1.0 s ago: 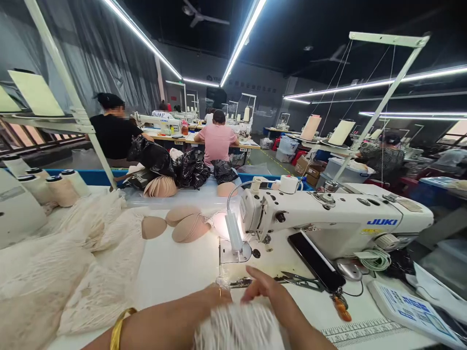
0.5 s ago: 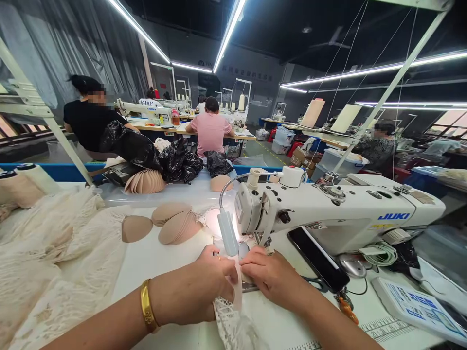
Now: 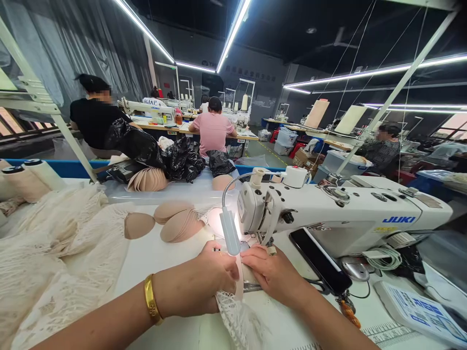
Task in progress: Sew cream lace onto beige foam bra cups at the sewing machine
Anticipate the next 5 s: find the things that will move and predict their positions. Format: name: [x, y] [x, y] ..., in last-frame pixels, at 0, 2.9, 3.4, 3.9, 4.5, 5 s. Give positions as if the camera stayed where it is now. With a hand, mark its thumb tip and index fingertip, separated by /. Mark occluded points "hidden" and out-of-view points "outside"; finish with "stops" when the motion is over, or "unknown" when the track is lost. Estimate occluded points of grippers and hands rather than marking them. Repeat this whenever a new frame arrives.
foam bra cup with cream lace: [235, 297] [243, 270] [241, 268] [235, 268] [239, 264] [240, 264]
left hand: [229, 301]/[226, 310] [229, 259]/[224, 273] [226, 270]/[223, 275] [216, 284]/[223, 281] unknown

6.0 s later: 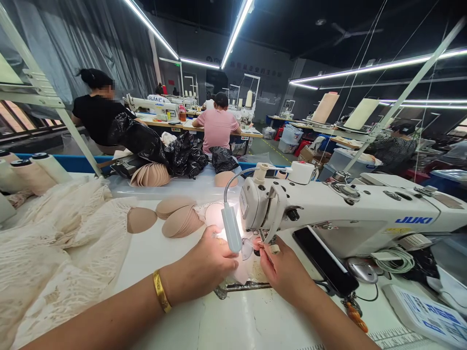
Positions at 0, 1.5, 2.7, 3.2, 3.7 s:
foam bra cup with cream lace: hidden [227, 236] [223, 221] stops
sheer cream lace piece: hidden hidden [198, 256] [199, 256] [161, 288]
right hand: [266, 251]/[254, 246] [256, 262]/[242, 258] [257, 261]/[243, 261] [256, 261]/[242, 260] [235, 281]/[219, 270]

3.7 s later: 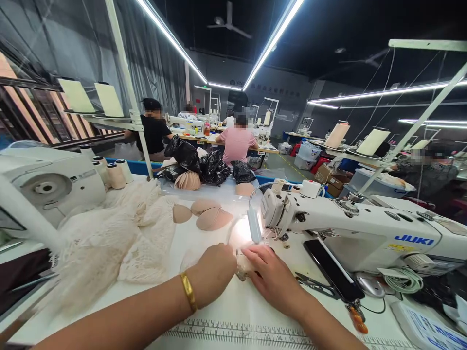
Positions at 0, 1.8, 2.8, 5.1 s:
foam bra cup with cream lace: [239, 235] [166, 279] [164, 332] hidden
sheer cream lace piece: [201, 259] [179, 282] [212, 270] [215, 304]
dark thread snips: [314, 285] [304, 276] [245, 272] hidden
right hand: [253, 265]/[242, 254] [291, 266]/[287, 259] [232, 266]/[235, 277] unknown

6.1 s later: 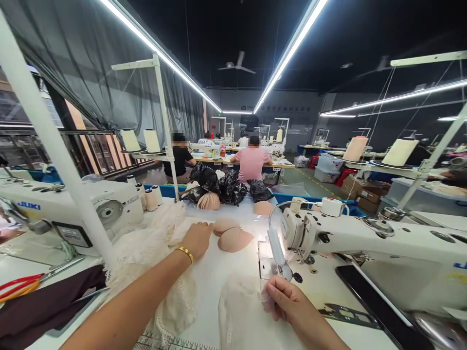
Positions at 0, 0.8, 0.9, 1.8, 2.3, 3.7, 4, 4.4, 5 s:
beige foam bra cup: [213, 253] [243, 310] [242, 342] [265, 280] [274, 275] [279, 270] [280, 272] [275, 262] [261, 284]
sheer cream lace piece: [244, 311] [237, 326] outside [254, 270] [253, 264] [253, 259] [253, 258] [251, 253] [245, 281]
right hand: [266, 280]/[268, 299] [262, 297]/[268, 303] [265, 315]/[272, 320] [280, 289]/[271, 295] [292, 295]/[278, 296] [295, 284]/[281, 276] [295, 283]/[281, 275] [294, 283]/[282, 280] [270, 292]/[268, 270]

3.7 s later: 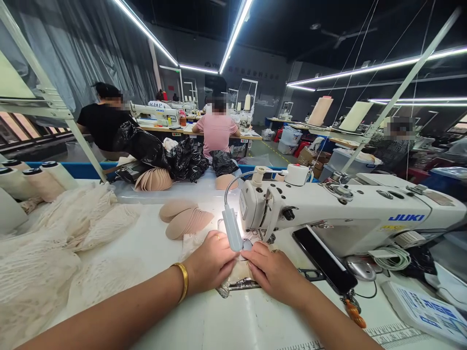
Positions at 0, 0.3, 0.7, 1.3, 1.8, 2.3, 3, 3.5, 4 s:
beige foam bra cup: [235, 261] [236, 262] [232, 250] [208, 293] [218, 333] [218, 339] outside [235, 287] [236, 279]
sheer cream lace piece: [208, 248] [208, 247] [205, 242] [189, 289] [194, 333] [194, 330] outside [237, 320] [241, 309]
left hand: [233, 258]/[234, 264] [231, 256]/[233, 263] [231, 253]/[230, 258] outside/[225, 342] [190, 298]/[200, 289] [203, 308]/[216, 298] outside [218, 302]/[232, 315] [222, 292]/[226, 304]
right hand: [254, 264]/[240, 259] [254, 263]/[240, 257] [254, 263]/[241, 263] [220, 298]/[223, 263] [238, 340]/[236, 296] [239, 344]/[239, 299] [251, 333]/[251, 279] [259, 266]/[246, 276] [260, 261]/[242, 262]

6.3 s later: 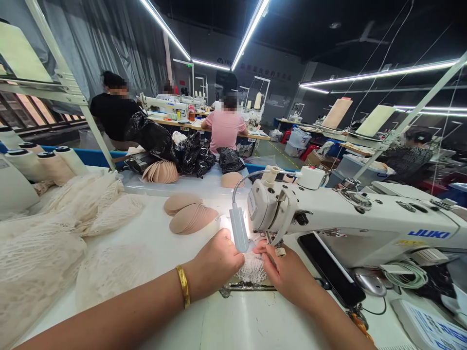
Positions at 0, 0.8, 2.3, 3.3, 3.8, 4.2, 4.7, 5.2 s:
beige foam bra cup: [248, 262] [240, 265] [246, 263] [246, 260] [240, 251] [234, 234] [228, 231] [228, 231]
sheer cream lace piece: [250, 269] [245, 264] [248, 271] [244, 269] [240, 254] [222, 225] [216, 231] [216, 231]
sheer cream lace piece: [113, 272] [113, 272] [113, 272] [113, 272] [113, 272] [113, 272] [144, 301] [178, 332]
left hand: [234, 257]/[231, 272] [224, 289]/[239, 281] [224, 261]/[229, 273] [223, 265]/[234, 273] [229, 267]/[230, 277] [229, 248]/[233, 255] [137, 349]/[155, 314] [148, 310]/[141, 317]
right hand: [267, 254]/[256, 255] [259, 275]/[241, 272] [269, 257]/[255, 250] [268, 263]/[255, 265] [264, 269]/[249, 270] [259, 263]/[246, 259] [252, 274]/[241, 271] [191, 331]/[193, 321]

